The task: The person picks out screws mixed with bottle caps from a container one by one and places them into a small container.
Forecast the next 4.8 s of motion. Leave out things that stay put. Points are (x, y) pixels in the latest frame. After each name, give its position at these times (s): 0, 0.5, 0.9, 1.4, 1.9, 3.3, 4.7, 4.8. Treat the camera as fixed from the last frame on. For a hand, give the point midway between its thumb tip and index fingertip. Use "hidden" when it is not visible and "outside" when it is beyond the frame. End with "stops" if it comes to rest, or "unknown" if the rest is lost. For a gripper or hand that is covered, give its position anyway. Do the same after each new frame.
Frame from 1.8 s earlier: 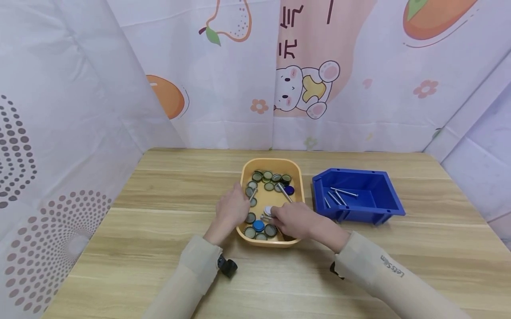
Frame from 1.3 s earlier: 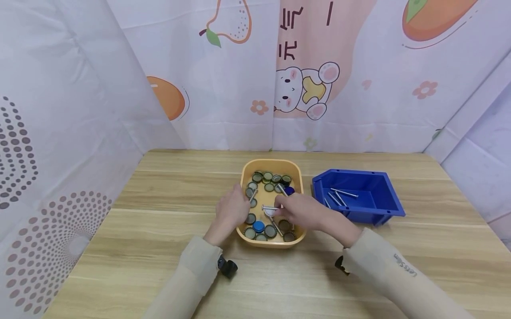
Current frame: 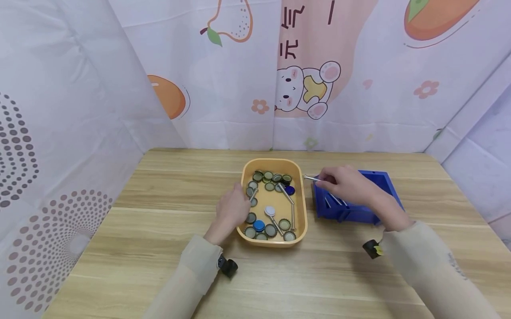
long silver screw: (315, 179) (337, 177) (343, 185) (351, 200) stops
long silver screw: (293, 216) (293, 216) (293, 216) (293, 216) (293, 216) (293, 216) (276, 210) (276, 210)
right hand: (324, 186) (346, 184) (353, 190) (352, 189) (333, 186) (298, 210) (288, 212) (287, 212)

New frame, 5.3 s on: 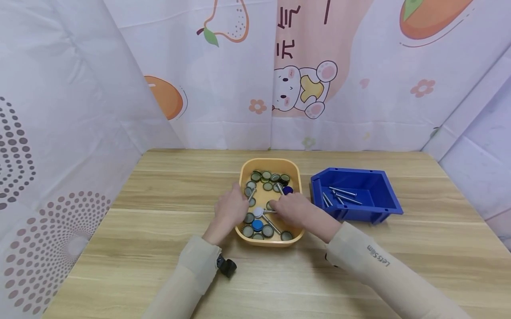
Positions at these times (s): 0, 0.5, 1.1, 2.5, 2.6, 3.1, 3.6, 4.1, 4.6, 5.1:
long silver screw: (272, 212) (272, 211) (272, 211) (310, 176) (313, 175) (330, 172) (342, 182) (328, 196) stops
right hand: (282, 215) (281, 214) (280, 216) (318, 183) (321, 182) (338, 181) (350, 189) (346, 185) (329, 178) (304, 177)

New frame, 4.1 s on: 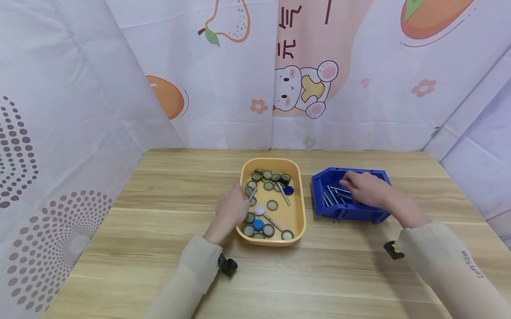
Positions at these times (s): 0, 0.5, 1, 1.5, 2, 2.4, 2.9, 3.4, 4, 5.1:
long silver screw: (284, 194) (284, 194) (284, 194) (284, 194) (280, 186) (273, 191) (272, 192) (268, 197) (268, 198) (266, 186)
right hand: (347, 185) (330, 178) (304, 177) (288, 189) (288, 197) (284, 201) (282, 201) (277, 203) (277, 206) (274, 192)

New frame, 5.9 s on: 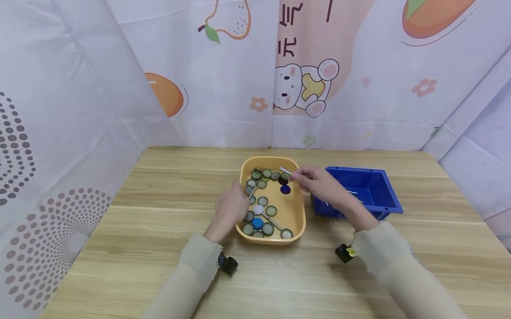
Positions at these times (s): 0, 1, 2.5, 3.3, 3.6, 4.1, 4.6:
long silver screw: (288, 172) (337, 174) hidden (332, 194) stops
right hand: (297, 180) (347, 181) (307, 185) (283, 212) (280, 222) (281, 223) (279, 219)

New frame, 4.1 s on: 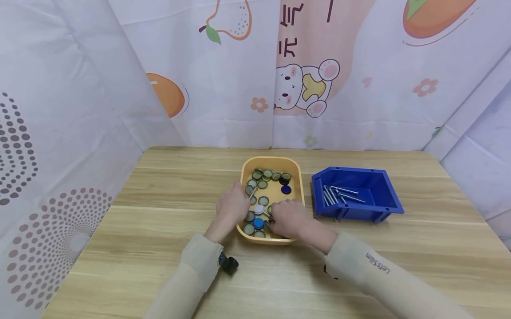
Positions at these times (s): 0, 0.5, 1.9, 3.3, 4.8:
long silver screw: (270, 218) (269, 215) (264, 206) (302, 170) (351, 187)
right hand: (281, 223) (280, 219) (272, 210) (309, 180) (360, 186)

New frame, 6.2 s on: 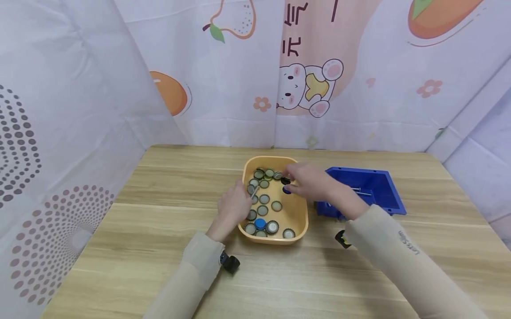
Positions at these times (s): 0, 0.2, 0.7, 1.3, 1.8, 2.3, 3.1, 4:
long silver screw: (255, 191) (255, 191) (255, 191) (255, 200) (259, 203) (261, 210) (265, 203) (262, 189)
right hand: (289, 183) (279, 187) (266, 197) (259, 204) (267, 208) (269, 208) (273, 205) (272, 196)

